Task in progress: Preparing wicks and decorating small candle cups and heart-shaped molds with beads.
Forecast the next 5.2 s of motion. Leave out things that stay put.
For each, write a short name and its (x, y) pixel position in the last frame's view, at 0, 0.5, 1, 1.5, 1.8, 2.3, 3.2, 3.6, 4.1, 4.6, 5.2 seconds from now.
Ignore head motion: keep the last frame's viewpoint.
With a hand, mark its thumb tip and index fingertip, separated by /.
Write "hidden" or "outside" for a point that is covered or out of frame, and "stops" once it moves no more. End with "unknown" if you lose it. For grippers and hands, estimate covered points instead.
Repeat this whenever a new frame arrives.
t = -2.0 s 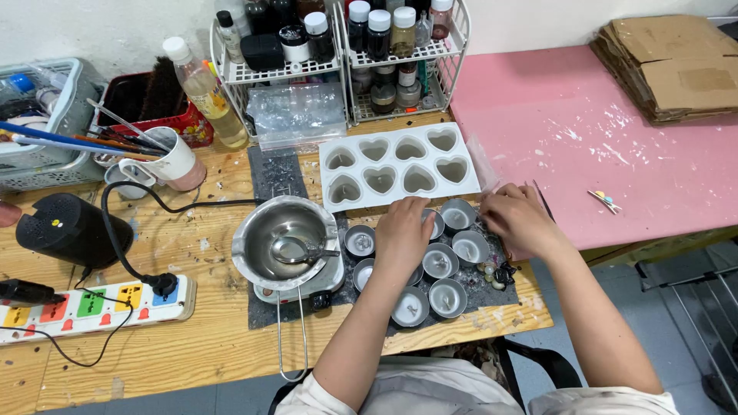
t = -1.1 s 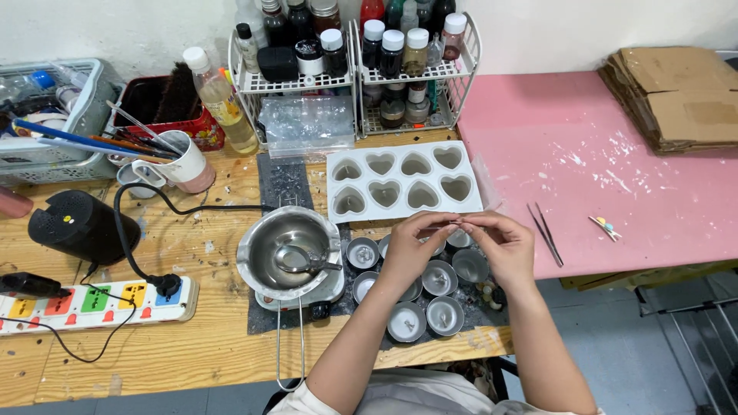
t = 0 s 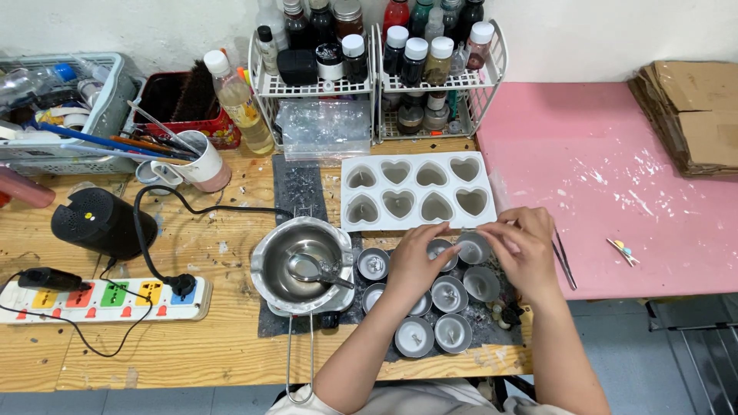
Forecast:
short wick with metal tab: (465, 231) (441, 206) (437, 208) stops
left hand: (458, 250)/(446, 227) (445, 259)/(424, 229) (444, 263)/(424, 231) (443, 264)/(424, 231) (444, 263)/(424, 232) (447, 255)/(426, 229) (455, 256)/(441, 231) (465, 263)/(456, 238) (493, 270)/(488, 250) (493, 261)/(488, 235) (491, 251)/(483, 231)
right hand: (483, 238)/(483, 228) (447, 209)/(447, 203) (440, 211)/(443, 207) (440, 211)/(443, 208) (441, 212)/(443, 208) (501, 225)/(502, 217) (498, 251)/(496, 244) (489, 245)/(495, 242) (493, 249)/(494, 237) (495, 246)/(500, 232) (510, 237)/(520, 227)

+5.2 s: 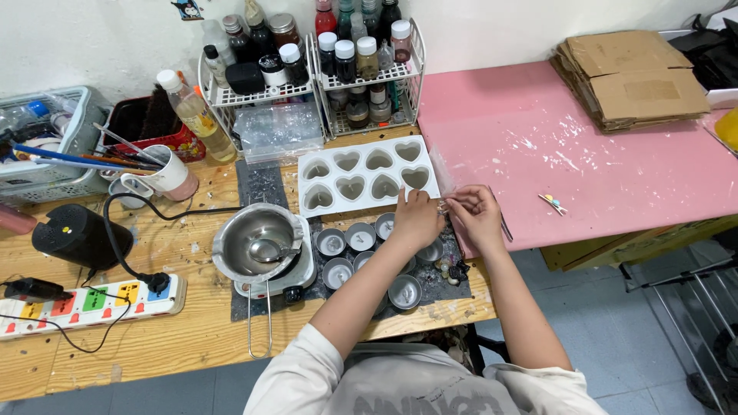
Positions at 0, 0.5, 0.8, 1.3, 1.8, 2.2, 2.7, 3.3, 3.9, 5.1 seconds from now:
short wick with metal tab: (442, 207) (455, 211) (449, 207) (427, 211) (406, 221) (398, 225) (397, 226) (406, 229) (407, 226) (389, 221)
left hand: (440, 219)/(432, 203) (453, 217)/(451, 209) (443, 210)/(439, 208) (424, 208)/(423, 211) (404, 223)/(407, 220) (397, 225)/(399, 221) (397, 225)/(398, 222) (401, 231)/(403, 228) (407, 236)/(407, 221) (394, 229)/(394, 223)
right hand: (452, 202)/(459, 192) (461, 212)/(469, 202) (459, 219)/(468, 209) (456, 218)/(463, 210) (459, 224)/(469, 211) (464, 237)/(468, 224) (459, 254)/(450, 240) (417, 240)/(417, 225) (421, 237)/(422, 228) (398, 232)/(397, 220)

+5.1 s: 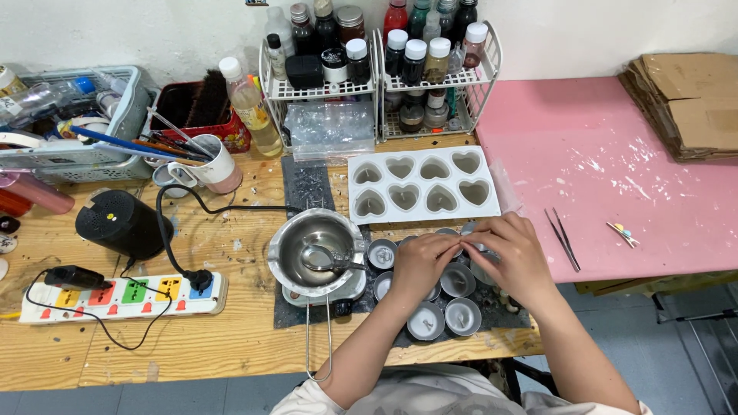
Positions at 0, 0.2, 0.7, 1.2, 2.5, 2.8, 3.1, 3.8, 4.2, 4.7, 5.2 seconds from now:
short wick with metal tab: (461, 240) (462, 238) (451, 230) (401, 165) stops
left hand: (460, 247)/(460, 240) (459, 246)/(457, 237) (450, 240)/(444, 222) (437, 241)/(410, 220) (439, 242)/(407, 218) (439, 243)/(408, 220) (440, 243)/(408, 221) (437, 242)/(410, 220) (442, 245)/(430, 221) (446, 249)/(438, 225) (449, 251)/(442, 229)
right hand: (467, 251)/(468, 239) (465, 250)/(467, 240) (465, 234)/(462, 224) (407, 165)/(408, 160) (398, 168)/(398, 163) (398, 167)/(398, 164) (399, 167)/(400, 163) (419, 156)/(423, 148) (508, 233)/(512, 225) (500, 247)/(503, 239) (499, 250)/(498, 239)

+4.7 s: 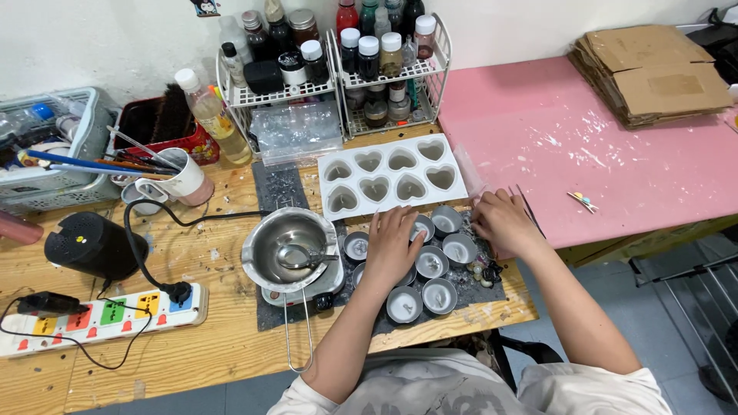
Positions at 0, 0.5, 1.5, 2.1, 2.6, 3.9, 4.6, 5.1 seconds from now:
short wick with metal tab: hidden hidden hidden (468, 212) (468, 226) (444, 229) (444, 226) (439, 225)
left hand: (423, 236)/(413, 214) (426, 237)/(418, 217) (471, 252)/(466, 231) (479, 242)/(460, 234) (464, 232)/(464, 223) (443, 240)/(439, 232) (438, 234)/(438, 227) (438, 233)/(435, 222)
right hand: (476, 228)/(478, 220) (475, 231)/(473, 221) (474, 226)/(467, 218) (482, 213)/(474, 206) (473, 233)/(472, 224) (452, 236)/(452, 225) (449, 230)/(450, 222) (450, 232)/(448, 220)

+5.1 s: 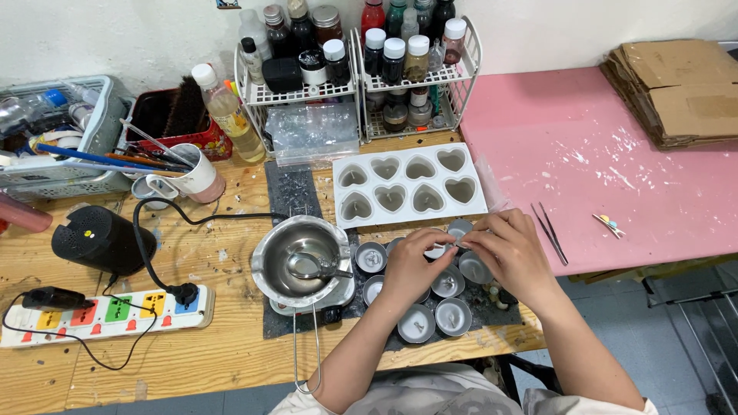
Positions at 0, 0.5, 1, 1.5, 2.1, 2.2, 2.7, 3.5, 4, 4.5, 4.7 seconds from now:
short wick with metal tab: (457, 243) (453, 201) (419, 168) (416, 168) (415, 167) (414, 167) (415, 167) (416, 167) (421, 171) stops
left hand: (455, 251)/(452, 239) (438, 244)/(429, 230) (439, 246)/(412, 227) (439, 246)/(413, 228) (439, 247)/(413, 227) (439, 246)/(413, 228) (439, 246)/(413, 229) (440, 246)/(414, 228) (438, 249)/(427, 222) (444, 251)/(436, 229) (444, 251)/(435, 230)
right hand: (468, 252)/(467, 239) (463, 206)/(461, 200) (421, 167)/(422, 164) (419, 167)/(418, 164) (418, 165)/(420, 165) (419, 165)/(420, 165) (420, 168)/(418, 165) (421, 170)/(420, 165) (487, 178)/(488, 168) (485, 247)/(489, 237) (488, 246)/(492, 240)

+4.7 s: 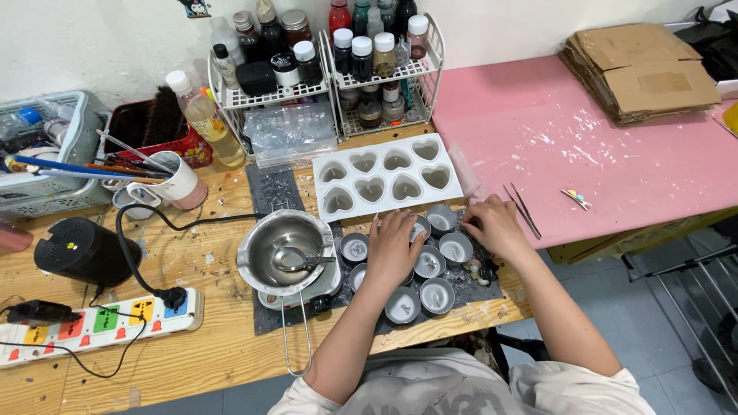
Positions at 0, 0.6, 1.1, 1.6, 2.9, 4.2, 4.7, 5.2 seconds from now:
short wick with metal tab: hidden hidden (456, 233) (457, 234) (442, 174) (423, 149) stops
left hand: (424, 236)/(413, 217) (426, 236)/(417, 217) (448, 242)/(452, 231) (447, 238)/(449, 226) (409, 226)/(392, 206) (409, 228)/(387, 212) stops
right hand: (466, 229)/(469, 223) (468, 220)/(471, 216) (468, 238)/(466, 234) (469, 239)/(466, 234) (449, 174)/(451, 171) (427, 149)/(427, 146) stops

